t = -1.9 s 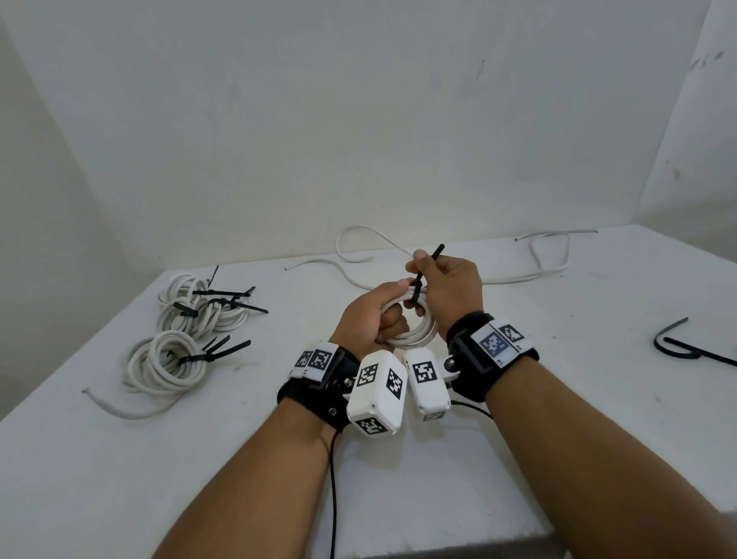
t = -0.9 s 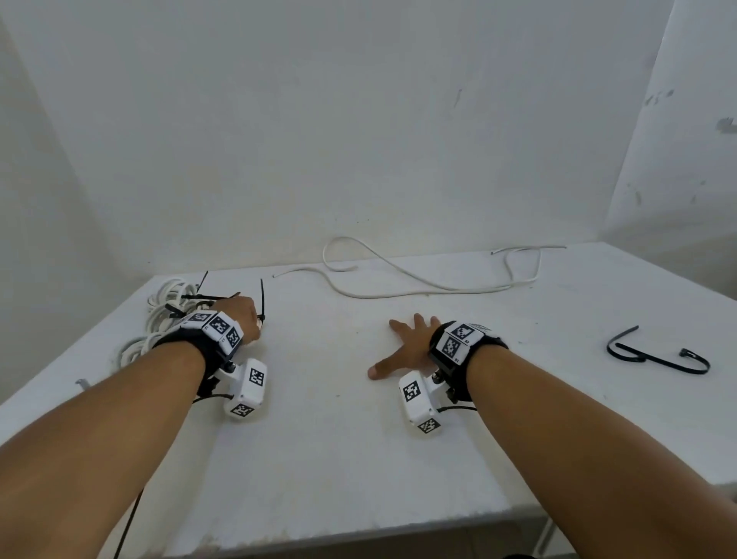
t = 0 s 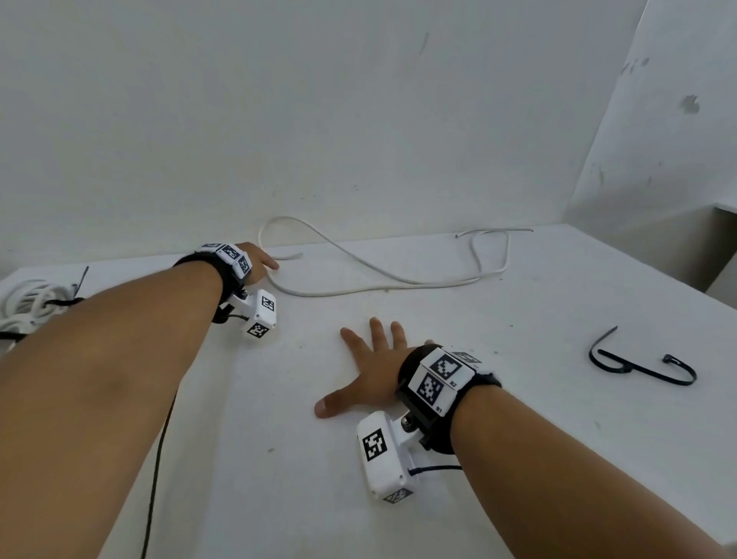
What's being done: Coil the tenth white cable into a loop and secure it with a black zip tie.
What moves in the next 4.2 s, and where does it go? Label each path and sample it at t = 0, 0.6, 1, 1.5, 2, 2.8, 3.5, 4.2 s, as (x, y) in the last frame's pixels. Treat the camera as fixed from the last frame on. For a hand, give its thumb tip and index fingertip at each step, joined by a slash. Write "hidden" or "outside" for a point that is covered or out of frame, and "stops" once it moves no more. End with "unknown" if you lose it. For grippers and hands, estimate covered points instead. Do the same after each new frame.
white cable: (380, 288) (381, 250) (379, 253) (290, 304) (300, 347) (296, 348) (275, 360) (278, 354)
left hand: (253, 268)/(275, 268) (273, 230)/(261, 239) (269, 253)/(284, 263) (269, 303)/(278, 327) (267, 291)/(291, 298) (296, 322)/(323, 354) (282, 319)/(295, 343) (266, 305)/(299, 325)
right hand: (319, 412)/(345, 328) (320, 408)/(345, 328) (325, 358)/(344, 342) (309, 282)/(303, 287) (321, 327)/(314, 342) (312, 314)/(319, 309) (291, 381)/(286, 381) (302, 303)/(319, 348)

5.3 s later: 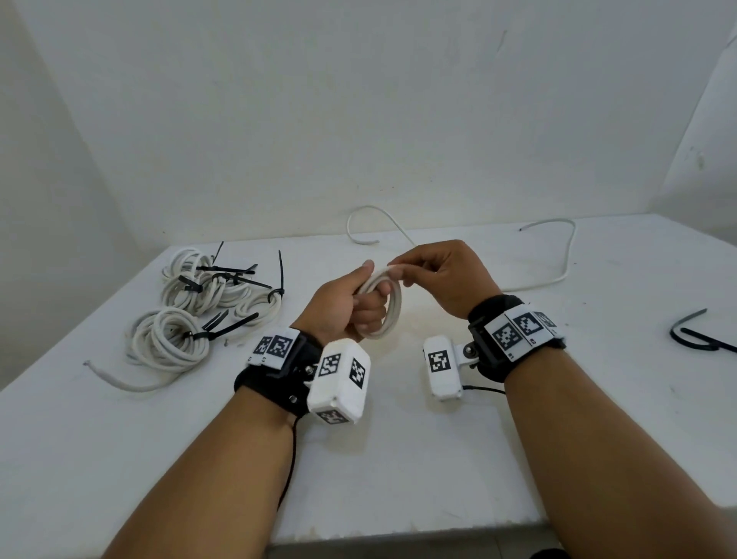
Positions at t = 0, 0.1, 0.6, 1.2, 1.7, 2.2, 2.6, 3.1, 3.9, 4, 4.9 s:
white cable: (381, 302) (382, 291) (349, 275) (379, 297) (368, 275) (383, 270) (383, 298) (384, 311) (386, 305) (387, 300) (503, 270)
left hand: (370, 260)/(387, 289) (365, 250)/(379, 276) (334, 249)/(348, 243) (376, 273)/(395, 309) (347, 241)/(369, 261) (358, 244)/(376, 266) (365, 271)/(378, 278) (364, 288)/(379, 290) (383, 263)/(388, 281) (392, 256)/(389, 272) (494, 242)/(501, 256)
right hand: (391, 265)/(390, 268) (395, 253)/(391, 269) (368, 307)/(360, 311) (395, 276)/(399, 276) (387, 265)/(365, 257) (396, 256)/(383, 245) (388, 276)/(377, 266) (388, 293)/(402, 299) (392, 278)/(406, 292) (393, 268)/(405, 285) (516, 250)/(523, 273)

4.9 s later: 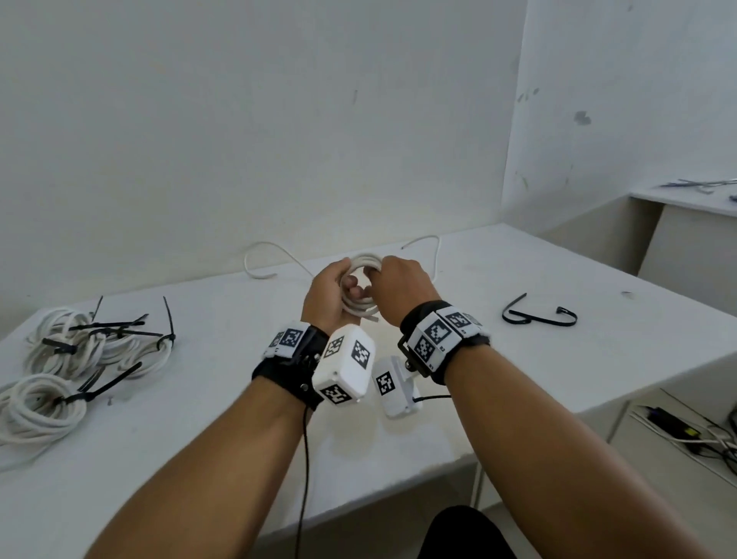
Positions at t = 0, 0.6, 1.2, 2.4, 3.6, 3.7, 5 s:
white cable: (362, 286) (353, 314) (351, 314) (281, 329) (278, 335) stops
black zip tie: (509, 312) hidden hidden (294, 298) (276, 302) (284, 309) (295, 308)
left hand: (351, 265)/(354, 275) (346, 280)/(348, 296) (342, 283)/(342, 293) (276, 302)/(267, 315) (269, 305)/(265, 316) (275, 304)/(268, 318) (285, 299)/(286, 298)
right hand: (371, 268)/(379, 286) (465, 296)/(489, 292) (508, 306)/(510, 308) (290, 312)/(290, 308) (280, 291)/(277, 300) (288, 289)/(284, 306) (296, 302)/(290, 308)

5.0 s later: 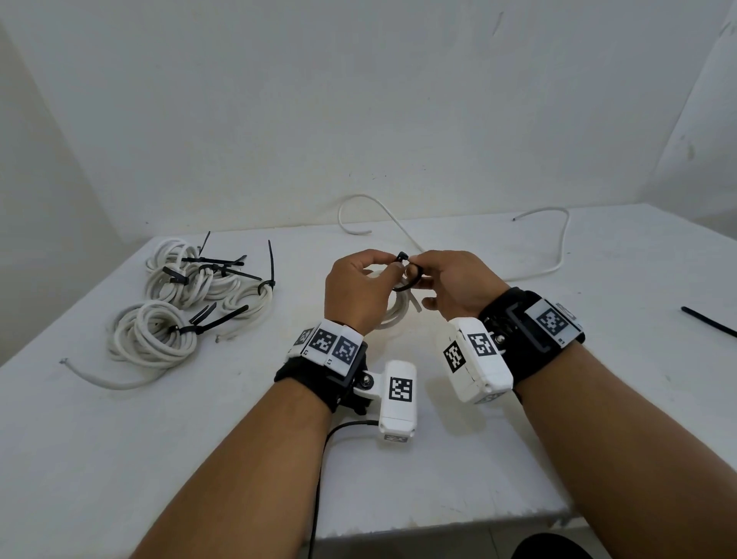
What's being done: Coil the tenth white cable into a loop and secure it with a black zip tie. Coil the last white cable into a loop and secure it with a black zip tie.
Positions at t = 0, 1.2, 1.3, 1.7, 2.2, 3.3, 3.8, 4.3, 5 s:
white cable: (394, 304) (414, 302) (408, 300) (408, 293) (419, 291) (407, 285) (260, 265) (257, 299) hidden
black zip tie: (409, 273) (414, 267) (412, 255) (414, 252) (430, 240) (411, 257) (255, 224) (257, 255) (255, 247)
left hand: (401, 261)/(403, 261) (405, 257)/(411, 275) (397, 258)/(402, 273) (386, 257)/(385, 257) (390, 266)/(410, 264) (381, 251)/(384, 270) (252, 252)/(251, 244) (259, 281)/(262, 283) (352, 221)/(350, 226)
right hand: (411, 266)/(404, 272) (427, 224)/(425, 249) (404, 245)/(404, 256) (402, 249)/(405, 255) (417, 241)/(423, 242) (423, 238)/(414, 260) (409, 290)/(428, 304) (445, 335)/(480, 284) (447, 345)/(476, 283)

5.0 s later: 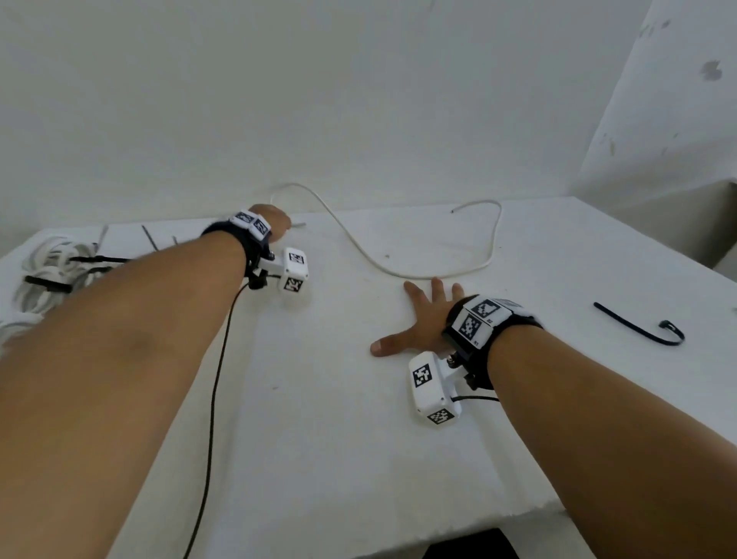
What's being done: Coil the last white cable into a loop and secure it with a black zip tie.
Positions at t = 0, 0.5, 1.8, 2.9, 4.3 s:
white cable: (397, 274) (397, 274) (295, 279) (288, 300) (294, 318)
left hand: (281, 214)/(280, 219) (295, 221)/(299, 220) (293, 285)/(308, 288) (284, 285)/(303, 297) (304, 289)/(325, 307)
right hand: (373, 353)/(408, 283) (373, 353)/(409, 283) (310, 263)/(292, 262) (303, 282)/(304, 291) (301, 293)/(319, 287)

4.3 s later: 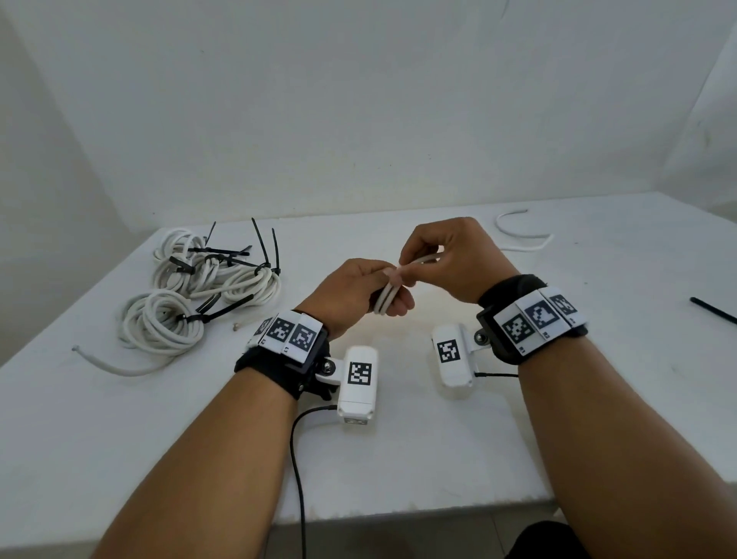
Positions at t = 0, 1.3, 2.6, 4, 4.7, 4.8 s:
white cable: (388, 292) (375, 278) (365, 250) (362, 256) (375, 286) (377, 290)
left hand: (390, 270)/(409, 288) (376, 249)/(390, 276) (364, 225)/(374, 231) (347, 222)/(369, 235) (388, 263)/(394, 289) (385, 262)/(396, 290)
right hand: (391, 272)/(407, 267) (384, 290)/(389, 289) (376, 288)/(369, 299) (383, 291)/(399, 310) (393, 289)/(414, 299) (392, 287)/(412, 300)

